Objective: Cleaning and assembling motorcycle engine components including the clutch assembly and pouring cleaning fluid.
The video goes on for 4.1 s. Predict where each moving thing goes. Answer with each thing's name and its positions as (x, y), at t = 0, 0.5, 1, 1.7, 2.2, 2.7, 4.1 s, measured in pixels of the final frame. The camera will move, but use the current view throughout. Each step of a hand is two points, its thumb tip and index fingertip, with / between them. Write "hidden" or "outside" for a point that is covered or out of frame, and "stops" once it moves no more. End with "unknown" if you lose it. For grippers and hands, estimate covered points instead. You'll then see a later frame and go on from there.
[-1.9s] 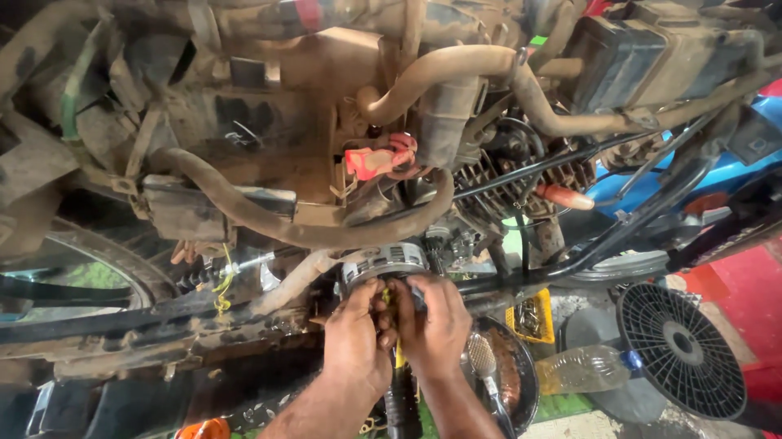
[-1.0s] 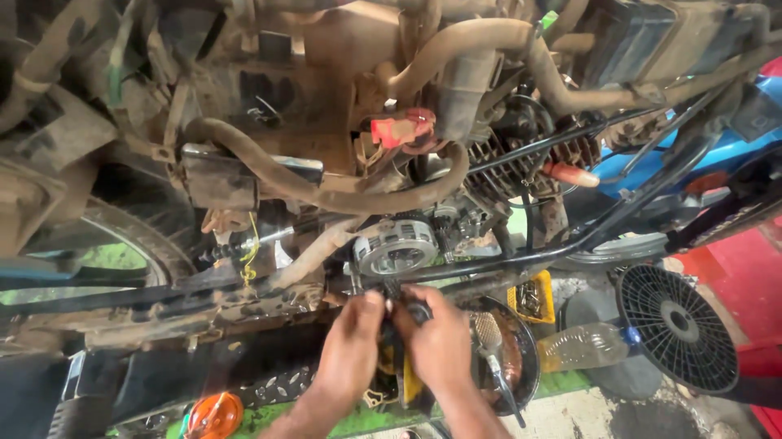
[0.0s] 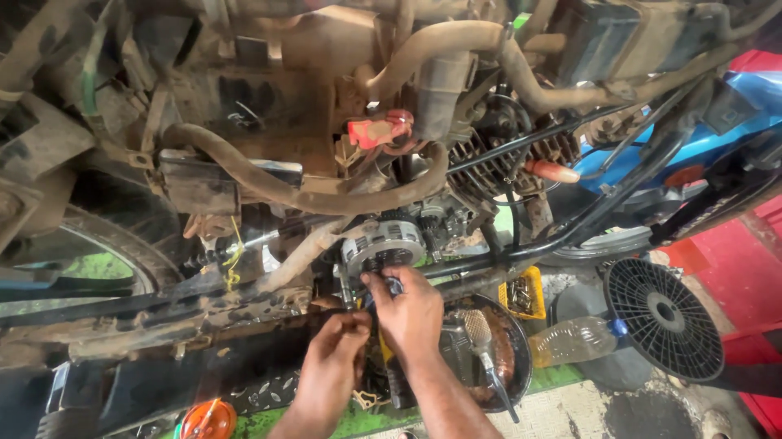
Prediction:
dark blue and yellow plastic packet: (389, 311) (406, 352) (413, 303) (384, 356) (402, 308) (391, 292) hidden
left hand: (362, 328)/(368, 324) (374, 311)/(387, 299) (376, 319)/(376, 309) (329, 297)/(361, 304) (345, 312)/(355, 309) (342, 332)/(348, 328) unknown
right hand: (368, 276)/(388, 273) (390, 347)/(391, 317) (398, 280)/(413, 268) (386, 348)/(396, 322) (380, 293)/(397, 276) (372, 272)/(387, 262) (691, 360)/(670, 348)

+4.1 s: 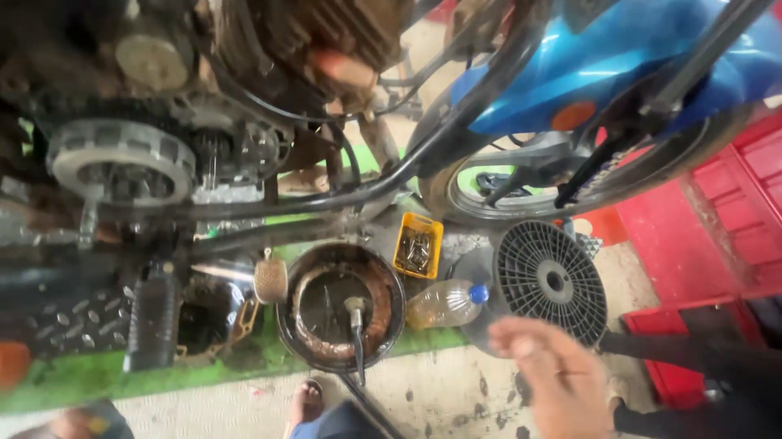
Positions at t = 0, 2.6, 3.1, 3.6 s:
right hand: (508, 345)/(494, 329) (425, 258)/(421, 252) (422, 258)/(411, 254) (426, 250)/(414, 246)

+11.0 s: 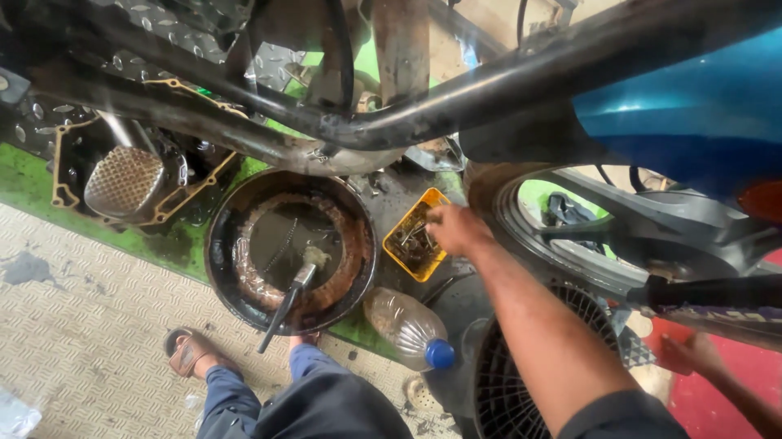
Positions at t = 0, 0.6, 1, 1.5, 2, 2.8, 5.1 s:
handful of small bolts: hidden hidden hidden hidden hidden (201, 313) outside
right hand: (428, 234)/(427, 220) (419, 206)/(429, 204) (493, 228)/(492, 218) (358, 361)/(359, 354) (138, 342)/(136, 315) (209, 330)/(218, 309) outside

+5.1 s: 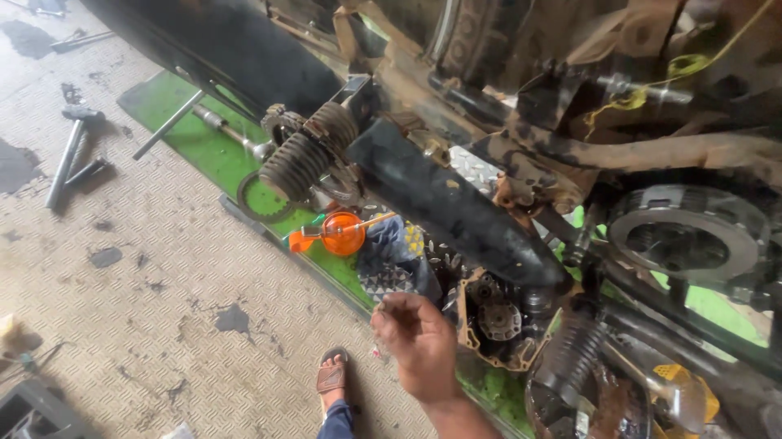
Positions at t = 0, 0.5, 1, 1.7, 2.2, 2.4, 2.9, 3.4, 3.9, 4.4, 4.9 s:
black-handled cleaning brush: (583, 417) (583, 417) (583, 417) (591, 426) (571, 417) (574, 419) (570, 412) (574, 420) (566, 425) (552, 419) (577, 418)
handful of small bolts: (389, 310) hidden hidden outside (553, 415) (561, 409) (558, 388) (558, 391) (549, 393) (561, 400) (532, 394)
right hand: (379, 322)/(383, 305) (361, 293)/(368, 284) outside outside outside outside (649, 438)/(639, 427) outside/(651, 435) outside/(640, 438) (615, 436)/(609, 426) (640, 436)/(629, 426)

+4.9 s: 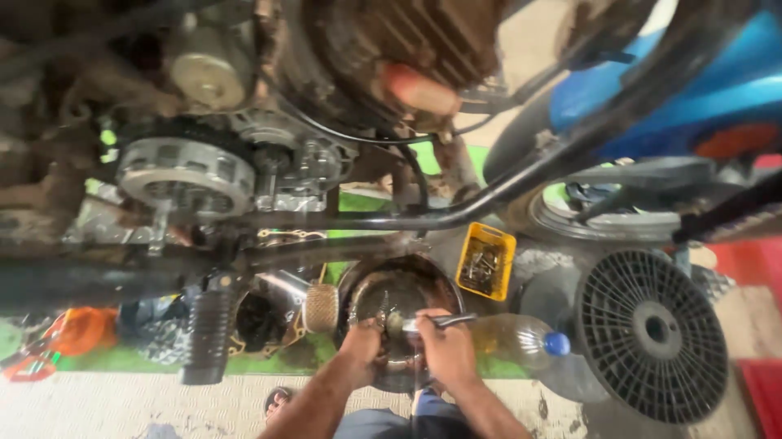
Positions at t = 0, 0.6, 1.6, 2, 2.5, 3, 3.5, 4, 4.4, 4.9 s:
black-handled cleaning brush: (425, 323) (418, 324) (431, 324) (424, 324) (435, 324) (427, 327) (413, 348) (367, 356) stops
left hand: (377, 320)/(386, 326) (374, 308)/(388, 313) (369, 300)/(379, 300) (373, 308)/(385, 304) (371, 309)/(381, 303) (368, 310)/(379, 306) (356, 304)/(370, 309) (359, 363)/(366, 369) (325, 384)/(326, 400) (325, 352)/(328, 377)
right hand: (417, 321)/(414, 317) (415, 325)/(412, 321) (414, 323)/(416, 313) (398, 327)/(400, 314) (401, 328)/(402, 316) (400, 331)/(400, 319) (414, 347)/(415, 331) (270, 305)/(265, 295) (227, 285)/(229, 292) (382, 302)/(390, 293)

